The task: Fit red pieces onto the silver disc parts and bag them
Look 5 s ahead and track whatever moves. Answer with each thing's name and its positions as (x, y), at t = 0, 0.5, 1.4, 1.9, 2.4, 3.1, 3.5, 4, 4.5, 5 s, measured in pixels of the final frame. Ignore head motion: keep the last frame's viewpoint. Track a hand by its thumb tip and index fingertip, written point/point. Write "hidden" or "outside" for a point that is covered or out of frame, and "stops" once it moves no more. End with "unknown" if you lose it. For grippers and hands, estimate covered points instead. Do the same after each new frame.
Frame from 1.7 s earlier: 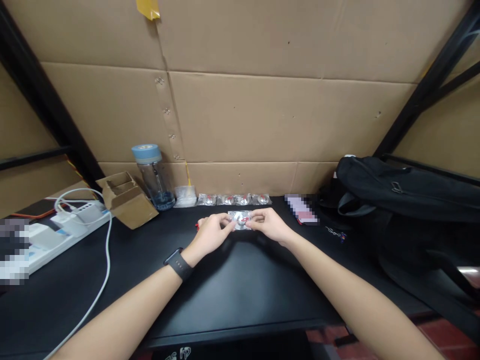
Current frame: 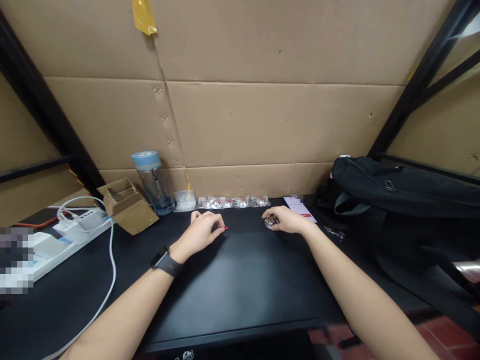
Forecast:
silver disc: (270, 221) (244, 218) (235, 224) (238, 226) (260, 236) stops
silver disc: hidden hidden hidden hidden hidden (269, 223) (253, 216) (238, 219) (235, 222) (239, 224)
small red peg: (226, 228) (233, 225) (233, 224) (237, 226) (260, 234) stops
small red peg: hidden hidden hidden hidden hidden (209, 225) (217, 215) (235, 220) (233, 222) (237, 225)
left hand: (223, 228)/(223, 229) (232, 223)/(232, 226) (231, 224)/(233, 226) (234, 226)/(235, 226) (203, 218)/(206, 217) (208, 224)/(206, 226) (217, 218)/(215, 218) (235, 222)/(235, 224) stops
right hand: (273, 229)/(262, 220) (246, 229)/(242, 212) (236, 237)/(239, 219) (241, 227)/(241, 233) (265, 221)/(261, 222) (275, 225)/(267, 221) (258, 224)/(253, 212) (239, 232)/(240, 213) (237, 235)/(238, 217) (240, 225)/(240, 229)

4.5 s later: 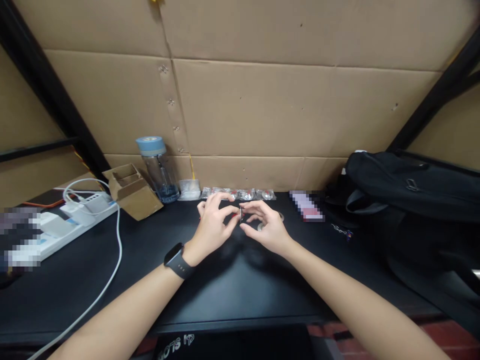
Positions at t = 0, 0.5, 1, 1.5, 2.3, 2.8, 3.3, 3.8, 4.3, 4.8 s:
silver disc: (265, 230) (265, 230) (265, 230) (265, 230) (265, 230) (248, 240) (237, 215) (240, 215) (242, 215) (256, 203)
silver disc: (241, 214) (244, 216) (260, 223) (259, 229) (263, 230) (264, 230) (252, 213) (243, 214) (244, 215) (258, 204)
small red peg: (265, 228) (265, 228) (265, 228) (265, 228) (265, 228) (249, 220) (233, 213) (239, 210) (245, 208) (251, 205)
small red peg: (239, 214) (242, 217) hidden hidden (266, 226) (266, 225) (257, 214) (247, 213) (256, 209) (263, 206)
small clear plastic bag: hidden hidden hidden (191, 195) (241, 206) (244, 213) (244, 213) (243, 210) (241, 208) (240, 206)
left hand: (237, 214)/(239, 215) (240, 217)/(240, 218) (213, 195)/(216, 194) (190, 202)/(193, 199) (244, 219)/(248, 219) (251, 237)/(253, 241) (236, 211)/(237, 212) (241, 216)/(243, 217) (239, 213)/(240, 216) (234, 225)/(239, 213)
right hand: (242, 227)/(244, 209) (246, 218)/(246, 222) (255, 225)/(256, 229) (252, 233)/(254, 235) (269, 235)/(266, 231) (271, 227)/(269, 229) (260, 212)/(260, 216) (247, 214)/(247, 212) (246, 216)/(244, 205) (256, 211)/(256, 196)

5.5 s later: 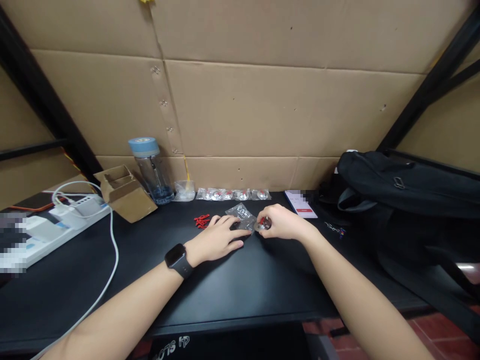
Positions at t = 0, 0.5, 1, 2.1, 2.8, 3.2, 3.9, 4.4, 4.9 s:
silver disc: (263, 224) (260, 226) (249, 225) hidden hidden hidden hidden hidden hidden
silver disc: (265, 223) (262, 225) (250, 224) hidden hidden hidden hidden hidden hidden
small clear plastic bag: (241, 216) (242, 216) (241, 217) (241, 214) (240, 219) (240, 217) (240, 191) stops
left hand: (243, 243)/(252, 233) (243, 244)/(254, 235) (243, 247)/(253, 237) (234, 221)/(233, 223) (234, 220)/(234, 220) (236, 223)/(238, 221) (203, 203)/(207, 201) (208, 216)/(209, 216) (209, 207)/(210, 212)
right hand: (264, 231)/(259, 228) (256, 236)/(257, 232) (254, 228)/(252, 221) (251, 218)/(252, 220) (248, 220)/(243, 218) (246, 218)/(243, 218) (245, 195)/(246, 191) (245, 194)/(246, 190) (273, 222)/(266, 212)

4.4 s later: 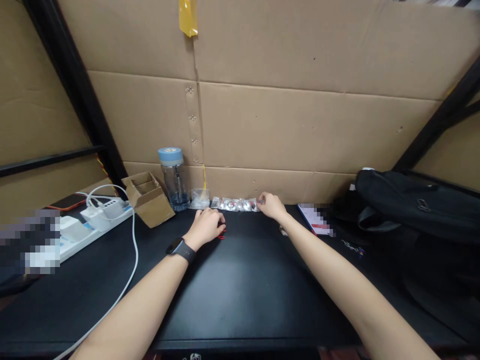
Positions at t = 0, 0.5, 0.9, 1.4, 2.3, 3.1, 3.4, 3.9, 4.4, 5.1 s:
silver disc: hidden (285, 229) (286, 227) (260, 227) (261, 228) (259, 241) (260, 243) (258, 245) (265, 244) (265, 244)
small red peg: hidden hidden (236, 221) (249, 225) (251, 228) (253, 244) (254, 247) (263, 243) (268, 241) (264, 238)
left hand: (223, 226)/(223, 226) (225, 218)/(225, 222) (237, 221)/(237, 223) (250, 225)/(251, 226) (256, 228)/(255, 230) (262, 252)/(262, 237) (262, 254)/(263, 241) (262, 253)/(265, 242) (217, 218)/(222, 218) (216, 225)/(214, 230)
right hand: (258, 205)/(259, 202) (288, 237)/(280, 226) (286, 233)/(281, 221) (260, 238)/(258, 218) (263, 232)/(260, 231) (262, 245)/(263, 245) (264, 248)/(267, 249) (271, 244)/(271, 245) (270, 242)/(272, 243) (289, 236)/(282, 230)

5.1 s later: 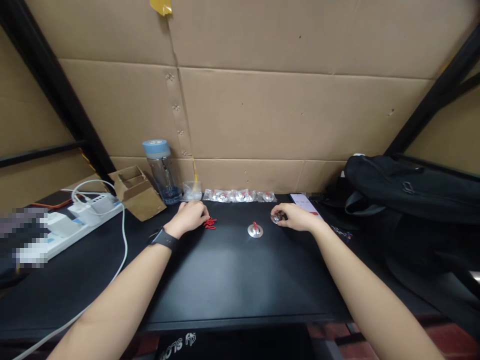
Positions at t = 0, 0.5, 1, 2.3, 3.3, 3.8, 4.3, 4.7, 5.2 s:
silver disc: (255, 231) (255, 231) (255, 231) (255, 231) (243, 244) (245, 243) (243, 225) (237, 209) (241, 212)
small red peg: (255, 226) (255, 226) hidden hidden (243, 237) (243, 238) (237, 222) (232, 210) hidden
silver disc: (276, 217) (274, 211) (249, 211) (242, 214) (254, 230) (255, 231) (259, 231) (256, 204) (246, 212)
small red peg: hidden (212, 213) (241, 214) (238, 214) hidden hidden hidden (260, 205) (251, 213)
left hand: (208, 215)/(206, 221) (210, 212)/(209, 216) (240, 216)/(238, 215) (238, 215)/(240, 215) (241, 240)/(243, 236) (248, 237)/(246, 243) (239, 221)/(239, 224) (233, 208)/(234, 212) (237, 211)/(238, 215)
right hand: (280, 223)/(273, 218) (277, 217)/(270, 209) (252, 222)/(251, 205) (245, 224)/(247, 215) (250, 234)/(247, 233) (259, 228)/(254, 233) (261, 225)/(260, 230) (261, 204)/(260, 209) (251, 212)/(251, 215)

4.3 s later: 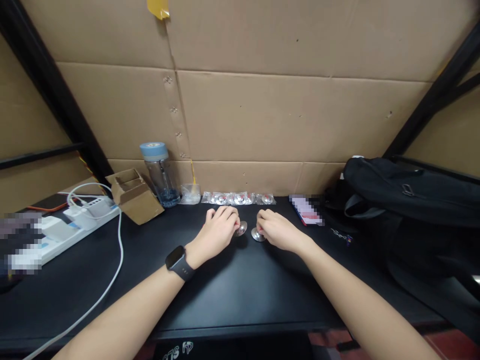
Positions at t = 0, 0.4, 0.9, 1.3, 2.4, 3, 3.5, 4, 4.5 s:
silver disc: (241, 228) (235, 212) (239, 215) (239, 215) (242, 220) (250, 212) (256, 206) (268, 208) (264, 228)
small red peg: (235, 225) (230, 212) hidden hidden hidden (245, 214) (250, 209) (260, 211) hidden
silver disc: (257, 234) (254, 207) (244, 215) (242, 215) (244, 220) (252, 211) (257, 206) (268, 207) (265, 227)
small red peg: hidden (259, 208) (249, 216) (247, 216) (249, 223) (257, 214) (262, 209) (272, 208) (264, 224)
small clear plastic bag: hidden hidden hidden hidden hidden (191, 195) (194, 194) (243, 222) (242, 222)
left hand: (237, 224)/(237, 227) (231, 211)/(232, 215) (235, 214)/(237, 218) (236, 215)/(238, 219) (241, 221)/(241, 224) (189, 203)/(189, 205) (190, 194)/(190, 194) (245, 243)/(251, 239) (243, 245)/(253, 238)
right hand: (259, 228)/(259, 233) (259, 207)/(258, 212) (250, 215)/(249, 218) (248, 216)/(247, 219) (243, 228)/(243, 212) (250, 219)/(250, 206) (256, 214)/(255, 200) (264, 216)/(261, 202) (264, 242)/(258, 228)

